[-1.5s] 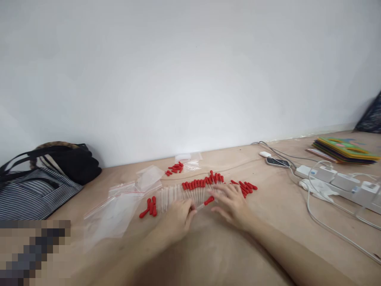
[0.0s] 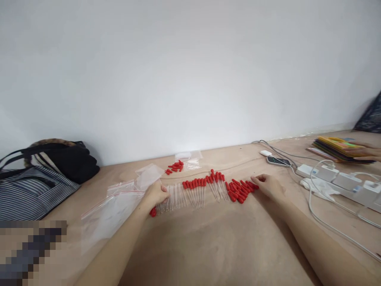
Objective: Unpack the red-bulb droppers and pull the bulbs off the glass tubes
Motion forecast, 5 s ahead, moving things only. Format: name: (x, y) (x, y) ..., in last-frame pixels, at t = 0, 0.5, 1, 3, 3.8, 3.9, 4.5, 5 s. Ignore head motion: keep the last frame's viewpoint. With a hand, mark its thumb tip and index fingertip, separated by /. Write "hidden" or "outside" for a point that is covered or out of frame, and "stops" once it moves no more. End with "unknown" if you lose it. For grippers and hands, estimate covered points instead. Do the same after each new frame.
red rubber bulb: hidden hidden hidden hidden (210, 215) (209, 224) (228, 196) (245, 181)
clear glass dropper tube: hidden hidden hidden hidden (200, 233) (197, 242) (186, 230) (174, 193)
left hand: (167, 196)/(167, 197) (166, 194)/(166, 196) (180, 217)/(181, 222) (181, 217)/(183, 222) (196, 234)/(198, 240) (197, 235)/(196, 247) (193, 228)/(189, 247) (177, 187)/(176, 191)

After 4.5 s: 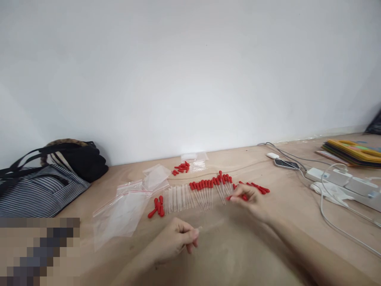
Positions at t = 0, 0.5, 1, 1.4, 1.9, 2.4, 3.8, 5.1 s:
red rubber bulb: (237, 198) (253, 184) (259, 182) (258, 183) (255, 185) hidden hidden hidden
clear glass dropper tube: (197, 230) (182, 193) (185, 195) (187, 198) (187, 196) (187, 196) (187, 196) hidden
red rubber bulb: (221, 173) (221, 173) (221, 173) (221, 173) (221, 173) (219, 175) (189, 227) (150, 211)
clear glass dropper tube: hidden hidden hidden hidden hidden (223, 188) (201, 227) (190, 197)
left hand: (203, 228)/(199, 247) (184, 188)/(184, 191) (187, 184)/(185, 182) (188, 192)/(188, 187) (186, 227)/(186, 233) (187, 231)/(187, 238) (185, 227)/(188, 229) (154, 218)/(151, 218)
right hand: (229, 203)/(231, 205) (251, 181)/(250, 180) (255, 181)/(255, 180) (255, 181)/(254, 181) (254, 179)/(254, 182) (219, 172)/(224, 176) (206, 226)/(210, 239) (192, 190)/(192, 193)

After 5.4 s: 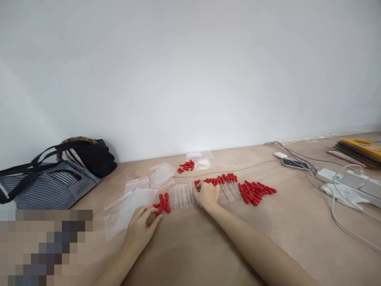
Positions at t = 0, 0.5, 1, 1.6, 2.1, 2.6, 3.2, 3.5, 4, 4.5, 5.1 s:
red rubber bulb: hidden (224, 177) (224, 177) (197, 191) (214, 203) (218, 206) (194, 198) (191, 202) (161, 187) (154, 213) (152, 214)
clear glass dropper tube: hidden (228, 191) (227, 188) (206, 207) (210, 232) (206, 234) (208, 218) (209, 223) (209, 213) (191, 196) (189, 196)
left hand: (161, 214)/(158, 213) (184, 223)/(188, 224) (200, 223)/(206, 218) (207, 209)/(210, 209) (219, 224)/(214, 234) (215, 226)/(214, 237) (208, 210)/(209, 207) (197, 202)/(202, 203) (171, 185)/(174, 191) (159, 214)/(153, 214) (160, 217)/(152, 211)
right hand: (196, 187)/(197, 190) (234, 191)/(237, 194) (228, 193)/(232, 195) (209, 217)/(217, 227) (214, 199)/(216, 207) (218, 203)/(219, 213) (210, 220)/(210, 234) (207, 224)/(209, 238) (215, 219)/(220, 235) (194, 194)/(192, 195) (189, 192)/(190, 192)

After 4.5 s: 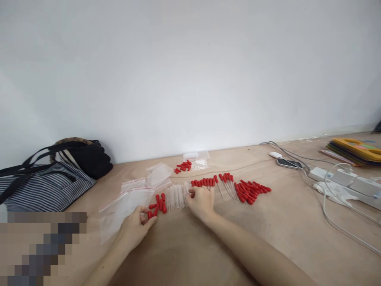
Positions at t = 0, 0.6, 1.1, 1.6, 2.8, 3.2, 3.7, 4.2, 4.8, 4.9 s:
red rubber bulb: hidden hidden (216, 178) (219, 181) (210, 224) (209, 220) (219, 198) (223, 196) (219, 200) (213, 209)
clear glass dropper tube: hidden hidden (220, 190) (224, 193) (197, 246) (196, 242) (180, 219) (184, 195) stops
left hand: (155, 215)/(149, 216) (157, 218)/(149, 212) (157, 218)/(149, 207) (155, 219)/(148, 207) (210, 234)/(206, 247) (206, 231)/(204, 243) (188, 208)/(185, 215) (186, 189)/(184, 189) (197, 193)/(197, 192) (205, 203)/(205, 199)
right hand: (191, 195)/(189, 196) (186, 192)/(187, 193) (222, 195)/(229, 198) (230, 197)/(230, 204) (214, 222)/(206, 222) (217, 220)/(209, 219) (220, 197)/(219, 198) (223, 196)/(223, 197) (216, 203)/(217, 204) (213, 205)/(215, 205)

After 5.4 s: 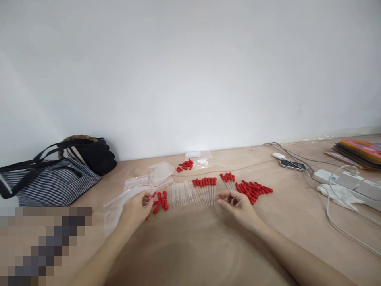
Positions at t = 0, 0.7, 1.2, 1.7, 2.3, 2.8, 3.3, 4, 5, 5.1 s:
red rubber bulb: (222, 176) (222, 176) (222, 176) (218, 207) (211, 228) (217, 216) (220, 214) (221, 215) (145, 206) (149, 208)
clear glass dropper tube: (227, 186) (227, 186) (230, 191) (204, 228) (199, 243) (176, 204) (168, 194) (170, 194) stops
left hand: (154, 201)/(156, 200) (224, 190)/(221, 190) (229, 185)/(224, 183) (212, 224)/(206, 230) (207, 243)/(198, 257) (182, 205)/(177, 213) (166, 195)/(167, 198) (171, 192)/(169, 197) (145, 209)/(143, 210) (144, 212)/(143, 215)
right hand: (220, 203)/(219, 199) (242, 199)/(243, 202) (243, 191)/(246, 196) (223, 211)/(217, 199) (218, 225)/(212, 224) (221, 212)/(217, 213) (223, 214)/(219, 212) (222, 214)/(218, 212) (220, 218)/(214, 210) (220, 218)/(214, 210)

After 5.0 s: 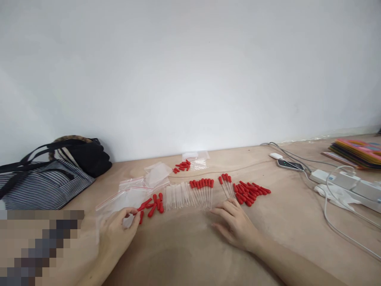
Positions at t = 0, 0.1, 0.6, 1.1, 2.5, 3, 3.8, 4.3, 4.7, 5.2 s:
red rubber bulb: (220, 180) (220, 180) (220, 180) (220, 180) (208, 233) (223, 205) (215, 216) (210, 225) (195, 218) (153, 217)
clear glass dropper tube: (226, 192) (226, 192) (226, 192) (225, 192) (199, 241) (178, 233) (172, 195) stops
left hand: (139, 213)/(137, 214) (139, 216)/(137, 219) (140, 222)/(138, 225) (157, 228)/(154, 235) (200, 247)/(195, 263) (184, 228)/(178, 241) (172, 193)/(171, 192) (205, 231)/(206, 232) (187, 219)/(190, 219) (148, 222)/(149, 222)
right hand: (217, 221)/(211, 213) (217, 221)/(211, 213) (230, 200)/(234, 202) (229, 196)/(233, 202) (214, 228)/(209, 228) (224, 206)/(222, 206) (216, 215)/(214, 215) (212, 223)/(215, 226) (210, 230)/(210, 226) (216, 221)/(211, 218)

